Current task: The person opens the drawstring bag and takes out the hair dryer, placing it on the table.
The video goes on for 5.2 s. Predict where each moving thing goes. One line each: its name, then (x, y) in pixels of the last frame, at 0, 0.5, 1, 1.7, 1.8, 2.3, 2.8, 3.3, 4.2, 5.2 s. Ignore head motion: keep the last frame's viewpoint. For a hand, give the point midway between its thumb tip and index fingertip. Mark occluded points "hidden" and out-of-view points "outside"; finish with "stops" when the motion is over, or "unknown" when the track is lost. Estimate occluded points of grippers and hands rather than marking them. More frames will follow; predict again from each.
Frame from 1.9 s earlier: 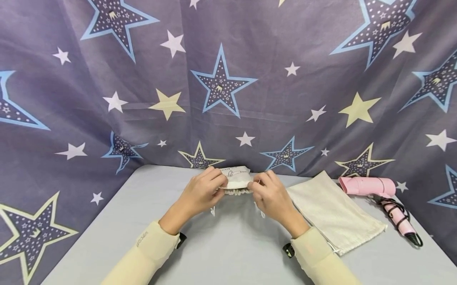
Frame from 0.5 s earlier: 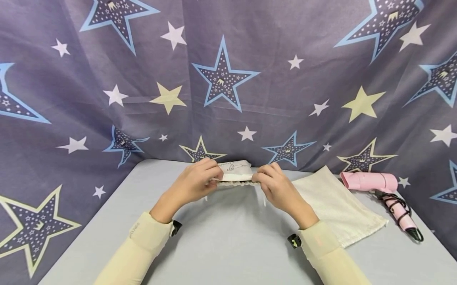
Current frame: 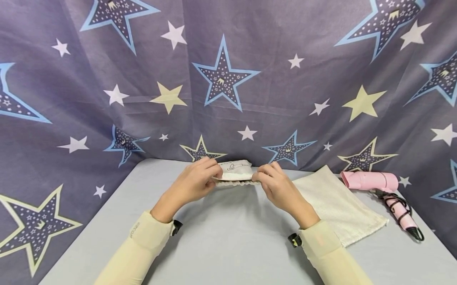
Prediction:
cream drawstring bag with hair dryer print: (235, 172) (234, 171) (235, 174) (237, 177) (237, 177) (235, 179) (235, 180) (234, 182) (235, 186) (236, 186)
dark green hair dryer: hidden hidden hidden hidden hidden (248, 194) (250, 195) (252, 200) (254, 208) (254, 212)
left hand: (207, 177) (204, 177) (209, 180) (218, 192) (219, 194) (222, 195) (225, 199) (227, 204) (226, 210) (225, 206)
right hand: (252, 178) (254, 177) (255, 177) (258, 177) (257, 177) (250, 180) (253, 182) (255, 186) (254, 195) (247, 213)

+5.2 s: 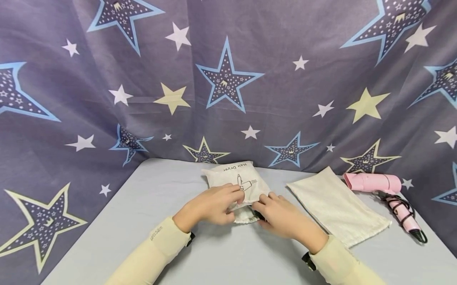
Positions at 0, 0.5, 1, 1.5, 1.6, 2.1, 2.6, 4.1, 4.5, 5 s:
cream drawstring bag with hair dryer print: (239, 188) (239, 189) (239, 189) (238, 190) (237, 191) (237, 190) (233, 187) (232, 190) stops
dark green hair dryer: (258, 214) (254, 212) (251, 209) (253, 209) (253, 210) (250, 208) (250, 204) (254, 205) stops
left hand: (228, 208) (227, 209) (227, 209) (207, 188) (203, 185) (203, 178) (201, 177) (202, 184) (197, 185) (211, 182)
right hand: (251, 214) (247, 212) (245, 209) (247, 209) (246, 209) (246, 206) (250, 208) (255, 208) stops

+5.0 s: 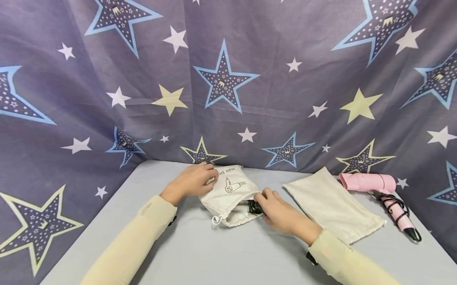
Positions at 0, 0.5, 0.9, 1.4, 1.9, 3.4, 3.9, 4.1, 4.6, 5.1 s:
cream drawstring bag with hair dryer print: (229, 192) (229, 194) (226, 196) (224, 199) (222, 200) (208, 198) (209, 204) (209, 205) (205, 205) (204, 208)
dark green hair dryer: (254, 207) (255, 205) (256, 203) (256, 202) (256, 200) (248, 185) (248, 190) (247, 189) (245, 184) (251, 181)
left hand: (208, 182) (223, 177) (220, 179) (222, 175) (218, 177) (202, 178) (218, 178) (218, 178) (210, 179) (214, 182)
right hand: (254, 207) (256, 206) (258, 203) (258, 202) (258, 202) (265, 198) (263, 200) (263, 200) (267, 199) (275, 196)

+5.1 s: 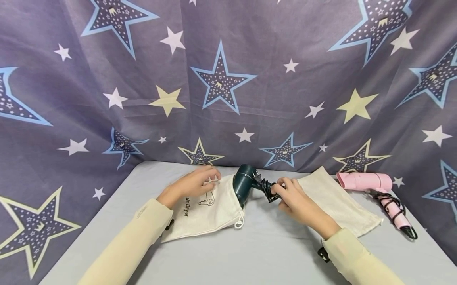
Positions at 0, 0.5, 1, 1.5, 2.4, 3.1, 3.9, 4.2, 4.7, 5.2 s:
cream drawstring bag with hair dryer print: (202, 208) (203, 207) (204, 205) (198, 202) (194, 202) (194, 203) (194, 203) (196, 202) (205, 208) hidden
dark green hair dryer: (249, 181) (252, 179) (257, 179) (260, 177) (259, 170) (254, 173) (253, 173) (253, 173) (254, 173) hidden
left hand: (212, 182) (222, 212) (216, 220) (200, 220) (189, 227) (205, 231) (206, 228) (211, 223) (218, 238) unknown
right hand: (273, 196) (274, 196) (278, 196) (281, 194) (274, 187) (263, 189) (263, 192) stops

